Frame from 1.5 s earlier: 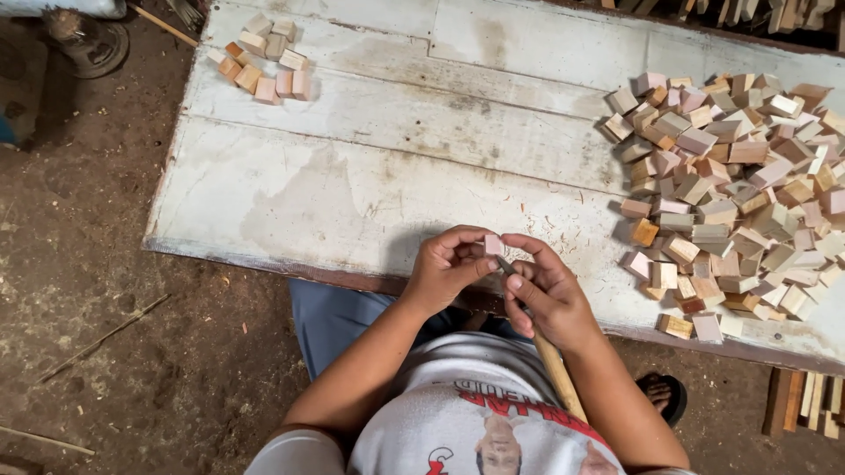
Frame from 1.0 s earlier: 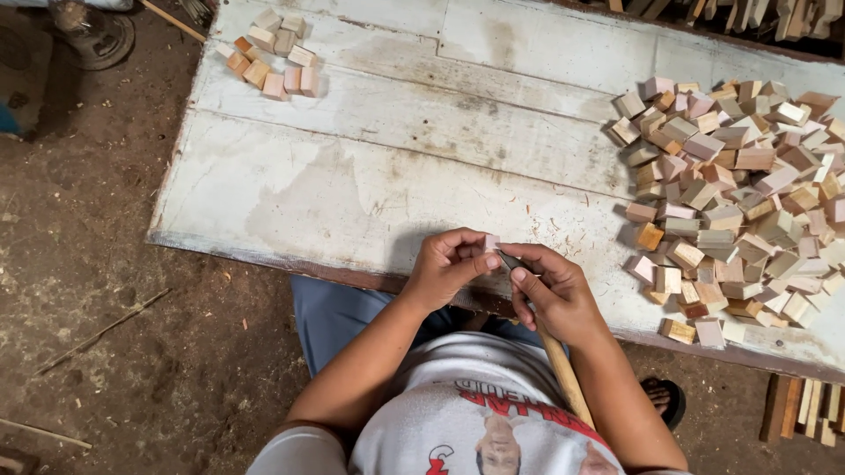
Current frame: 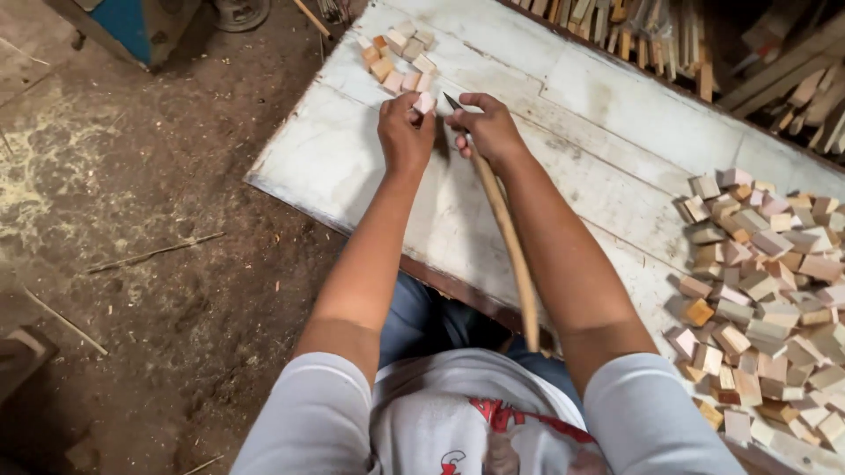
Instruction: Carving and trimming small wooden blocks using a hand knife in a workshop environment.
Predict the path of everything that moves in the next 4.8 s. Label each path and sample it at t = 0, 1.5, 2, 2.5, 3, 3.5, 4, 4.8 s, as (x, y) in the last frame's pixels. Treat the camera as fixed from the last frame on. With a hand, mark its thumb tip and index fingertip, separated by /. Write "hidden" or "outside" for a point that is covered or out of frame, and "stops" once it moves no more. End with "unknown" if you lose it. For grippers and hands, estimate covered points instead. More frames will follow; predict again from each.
carving knife with long wooden handle: (502, 218) (612, 375) (618, 378) (621, 371) (697, 461) (620, 413) (588, 389) (580, 380)
pale pink wooden block: (424, 103) (391, 60) stops
tan wooden block: (695, 286) (695, 286) (695, 286) (695, 286) (651, 287) (606, 288) (580, 280) (572, 274)
left hand: (430, 117)/(416, 102) (397, 112)/(393, 106) (390, 119)/(385, 113) (395, 114)/(394, 106) (670, 290)/(698, 282) (593, 301)/(604, 280) (571, 293)/(574, 267) (561, 287)/(565, 262)
right hand: (457, 114)/(463, 102) (621, 267)/(628, 249) (617, 275)/(624, 254) (614, 281)/(618, 258) (740, 392)/(736, 361) (615, 335)/(622, 302) (570, 317)/(575, 280) (562, 310)/(569, 274)

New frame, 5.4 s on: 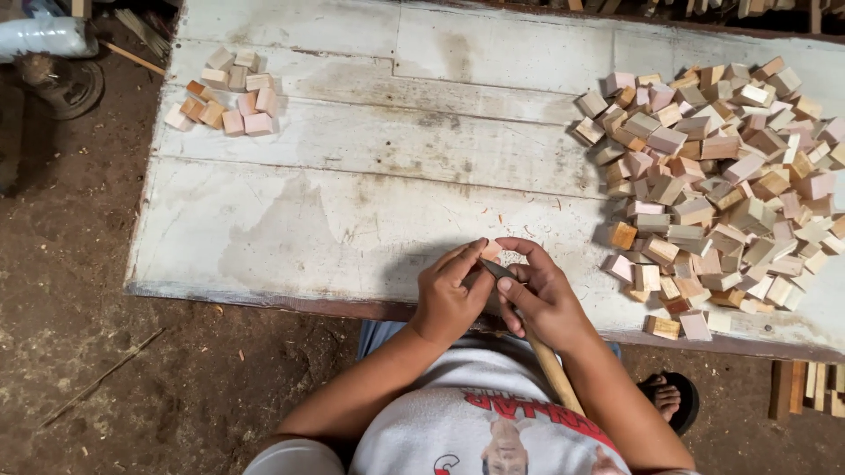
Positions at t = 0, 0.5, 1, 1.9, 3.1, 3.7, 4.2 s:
carving knife with long wooden handle: (540, 348) (570, 340) (549, 359) (553, 350) (544, 365) stops
tan wooden block: (490, 251) (486, 263) (490, 265) (495, 279) (484, 276) (491, 272) (491, 272)
left hand: (489, 261)/(486, 237) (494, 272)/(499, 251) (491, 274)/(492, 258) (500, 285)/(500, 267) (495, 295)/(492, 269) stops
right hand: (507, 283)/(498, 245) (546, 275)/(532, 242) (515, 296)/(501, 260) (522, 282)/(509, 262) (512, 297)/(499, 272) stops

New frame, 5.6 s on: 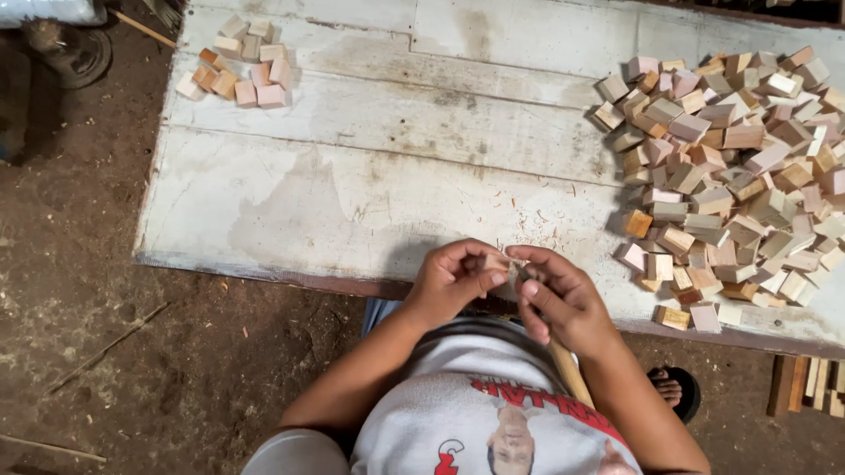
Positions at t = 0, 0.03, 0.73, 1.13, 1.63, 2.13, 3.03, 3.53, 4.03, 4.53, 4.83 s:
carving knife with long wooden handle: (558, 350) (559, 349) (554, 356) (550, 354) (557, 350) (545, 351) (547, 347) (563, 349) (543, 359) (555, 362) (550, 357)
left hand: (508, 279)/(504, 260) (507, 279)/(502, 258) (506, 277)/(502, 259) (501, 289)/(500, 267) (500, 289)/(501, 264) (499, 278)/(490, 252) (492, 268)/(478, 263) (493, 276)/(498, 261) (495, 280)/(485, 264) (499, 282)/(492, 263) (499, 286)/(494, 265)
right hand: (529, 287)/(516, 258) (525, 291)/(511, 258) (517, 294)/(506, 265) (522, 286)/(506, 265) (535, 278)/(521, 253) (515, 289)/(505, 255) (513, 278)/(499, 257) (541, 289)/(525, 249) (508, 296)/(493, 263) (520, 297)/(505, 260) (519, 288)/(505, 264)

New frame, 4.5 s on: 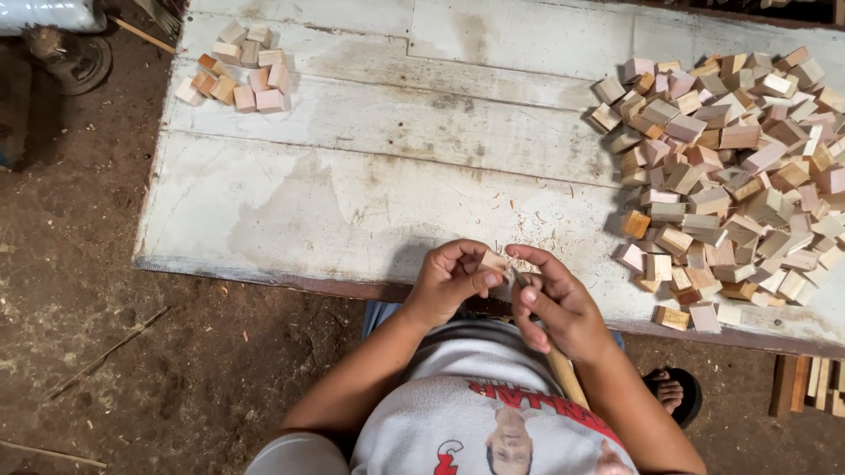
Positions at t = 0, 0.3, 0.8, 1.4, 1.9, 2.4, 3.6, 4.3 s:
carving knife with long wooden handle: (556, 356) (551, 352) (550, 348) (543, 348) (551, 352) (555, 339) (563, 339) (543, 347)
left hand: (498, 277)/(491, 259) (499, 281)/(494, 260) (498, 270)/(498, 244) (494, 269)/(492, 245) (493, 270)/(491, 244) (495, 267)/(496, 241) (483, 258)/(492, 239) (489, 266)/(487, 252)
right hand: (520, 292)/(504, 255) (519, 283)/(505, 259) (524, 281)/(506, 249) (508, 288)/(497, 249) (512, 286)/(501, 244) (524, 273)/(510, 241) (532, 272)/(518, 236) (508, 284)/(494, 252)

